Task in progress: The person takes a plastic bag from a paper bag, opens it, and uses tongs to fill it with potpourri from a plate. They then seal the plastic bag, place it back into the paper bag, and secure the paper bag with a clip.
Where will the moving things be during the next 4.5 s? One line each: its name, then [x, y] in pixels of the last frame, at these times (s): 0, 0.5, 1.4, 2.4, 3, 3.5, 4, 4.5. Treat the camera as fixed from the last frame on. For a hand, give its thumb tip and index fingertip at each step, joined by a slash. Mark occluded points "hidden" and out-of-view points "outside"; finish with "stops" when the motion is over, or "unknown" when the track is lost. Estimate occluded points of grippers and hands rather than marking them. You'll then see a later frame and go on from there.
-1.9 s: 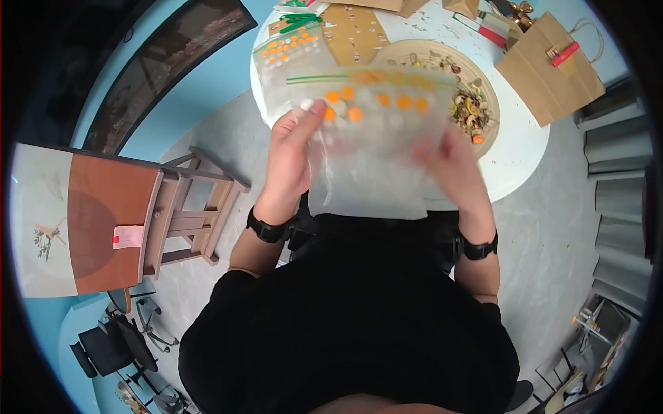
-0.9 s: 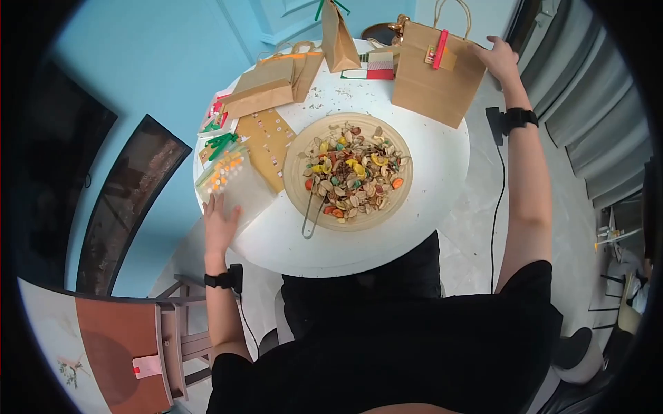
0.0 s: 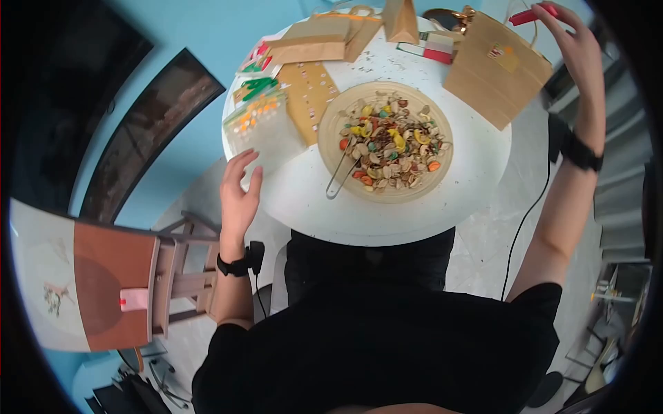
red sealing clip: [531, 14] [314, 129] [259, 89] hidden hidden hidden hidden [260, 93]
brown paper bag with sticker tag: [497, 70] [497, 70] [499, 66] [298, 156] [325, 189] [317, 197] [325, 188] [186, 161]
left hand: [260, 169]/[258, 154] [300, 148]/[301, 134] [260, 108]/[252, 96] [188, 186]/[206, 146] [191, 224]/[195, 127] [214, 181]/[235, 121] [164, 133]/[216, 155] [156, 214]/[159, 196]
right hand: [541, 12]/[549, 15] [354, 121]/[343, 104] [530, 36]/[533, 31] [527, 113]/[483, 96] [417, 198]/[409, 169] [398, 184]/[387, 161] [447, 177]/[434, 157] [527, 184]/[521, 162]

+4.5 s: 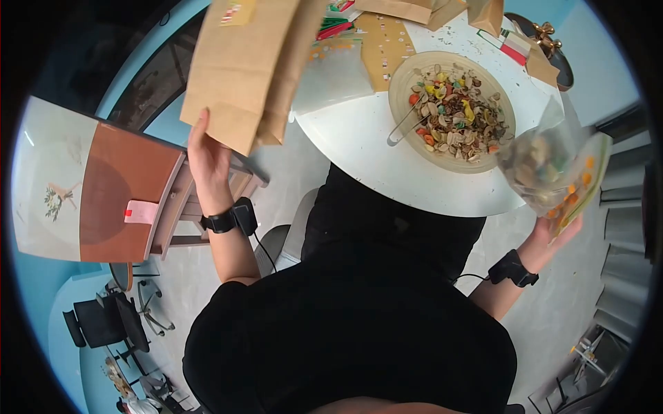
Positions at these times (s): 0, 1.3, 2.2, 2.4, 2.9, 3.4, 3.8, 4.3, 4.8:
brown paper bag with sticker tag: [249, 67] outside outside stops
clear zip bag with orange dots: [549, 171] [508, 149] [517, 155] [505, 134] [458, 144] [498, 201] [428, 230] [419, 220] [421, 214]
left hand: [199, 112]/[207, 97] outside outside/[401, 3] [466, 75]/[468, 59] [434, 163]/[441, 133] [389, 142]/[387, 145] [450, 206]/[442, 207] [434, 190]/[427, 198] [434, 191]/[425, 201]
right hand: [576, 196]/[574, 175] [523, 104]/[513, 102] [543, 123]/[531, 120] [546, 105]/[534, 94] [521, 121]/[516, 122] [519, 183]/[509, 200] [448, 203]/[444, 211] [435, 198]/[430, 209] [440, 193]/[434, 205]

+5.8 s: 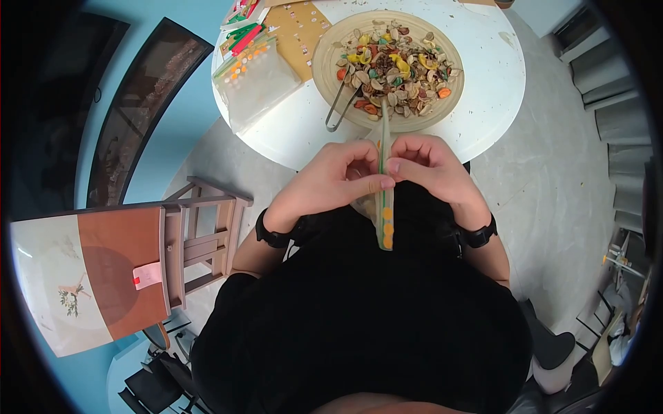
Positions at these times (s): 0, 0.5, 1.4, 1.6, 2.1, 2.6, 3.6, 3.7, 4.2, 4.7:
clear zip bag with orange dots: [381, 186] [380, 185] [385, 191] [386, 189] [392, 178] [410, 228] [395, 67] [398, 66] [402, 25] [418, 32]
left hand: [387, 183]/[375, 178] [384, 174]/[383, 182] [377, 169]/[384, 183] [383, 173]/[384, 183] [365, 165]/[363, 182] [359, 184]/[371, 113] [378, 80]/[396, 101] [376, 76]/[389, 102] outside/[353, 32] outside/[360, 16]
right hand: [389, 164]/[386, 168] [385, 159]/[383, 169] [385, 176]/[389, 163] [390, 170]/[397, 170] [421, 156]/[426, 159] [482, 162]/[478, 167] [458, 74]/[451, 59] [455, 65]/[446, 54] outside/[451, 3] outside

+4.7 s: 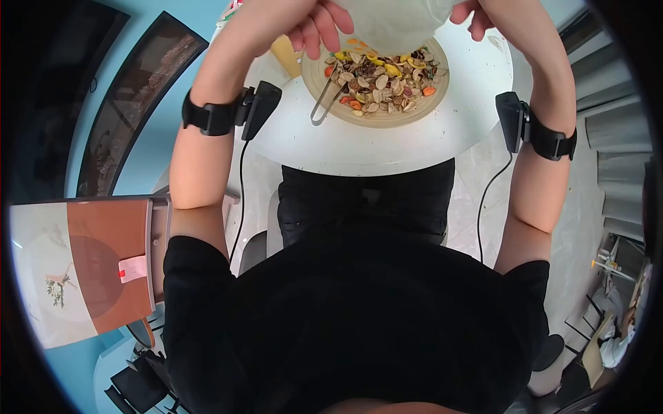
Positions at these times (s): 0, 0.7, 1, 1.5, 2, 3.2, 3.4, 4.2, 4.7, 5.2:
clear zip bag with orange dots: [394, 23] [379, 122] [384, 95] [327, 113] [217, 75] [251, 82] stops
brown paper bag with orange trim: hidden hidden hidden hidden outside outside [509, 31] [509, 161] [529, 142] [503, 74]
green sealing clip: hidden hidden hidden hidden hidden hidden outside [213, 14] [266, 25] [266, 25]
left hand: outside/[345, 12] [328, 180]/[328, 171] [321, 172]/[327, 171] [244, 84]/[266, 71] [166, 71]/[179, 66] [289, 35]/outside [433, 23]/outside [191, 16]/[194, 17] [216, 31]/[220, 37] [263, 41]/[269, 32]
right hand: outside [442, 49]/[422, 56] [460, 42]/[437, 38] [359, 83]/[357, 87] [390, 62]/[386, 71] unknown

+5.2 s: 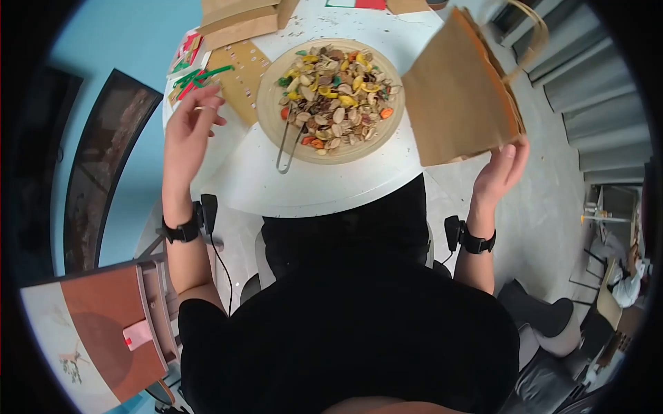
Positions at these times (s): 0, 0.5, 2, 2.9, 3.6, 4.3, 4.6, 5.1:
brown paper bag with orange trim: [461, 93] [476, 108] [491, 200] [446, 185] [380, 143] [372, 147] [333, 127] [158, 119]
clear zip bag of potpourri: hidden hidden [463, 178] hidden hidden hidden hidden [484, 61]
left hand: [213, 102]/[218, 90] [486, 63]/[455, 77] [452, 145]/[425, 151] [308, 221]/[286, 122] [302, 150]/[301, 143] [216, 156]/[228, 158] [192, 165]/[201, 142] [122, 201]/[117, 185]
right hand: [513, 144]/[513, 126] [502, 87]/[502, 102] [505, 209]/[509, 181] [594, 115]/[568, 101] [430, 144]/[404, 141] [427, 142]/[411, 123] [433, 129]/[416, 108] [522, 72]/[511, 59]

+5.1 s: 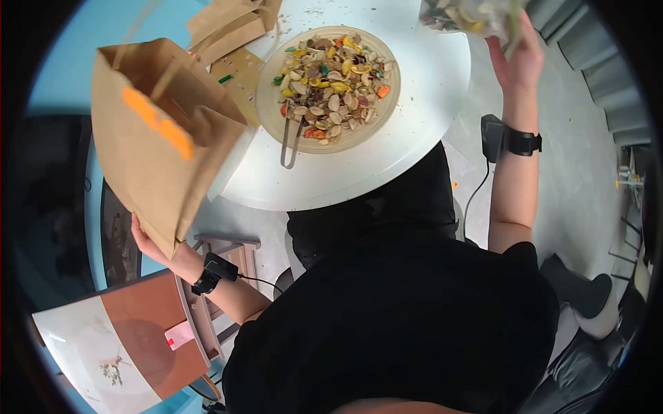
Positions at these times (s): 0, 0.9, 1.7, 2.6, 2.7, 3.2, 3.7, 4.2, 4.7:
brown paper bag with orange trim: [166, 140] [145, 103] [223, 21] [232, 11] [231, 8] [223, 14] [223, 14] hidden hidden
clear zip bag of potpourri: [471, 17] [396, 39] [396, 39] [396, 39] [396, 39] [396, 39] [397, 25] [388, 197] [363, 179]
left hand: [143, 216]/[138, 203] [136, 190]/[136, 162] [201, 43]/[216, 43] [216, 44]/[228, 45] [205, 49]/[218, 47] [166, 178]/[178, 163] [222, 188]/[237, 180] [375, 223]/[367, 201] [357, 210]/[342, 200]
right hand: [515, 20]/[499, 8] [198, 114]/[197, 97] [233, 3]/outside [242, 46]/[237, 31] [229, 39]/[229, 25] outside [422, 42]/[421, 34] [407, 185]/[403, 183] [364, 190]/[356, 186]

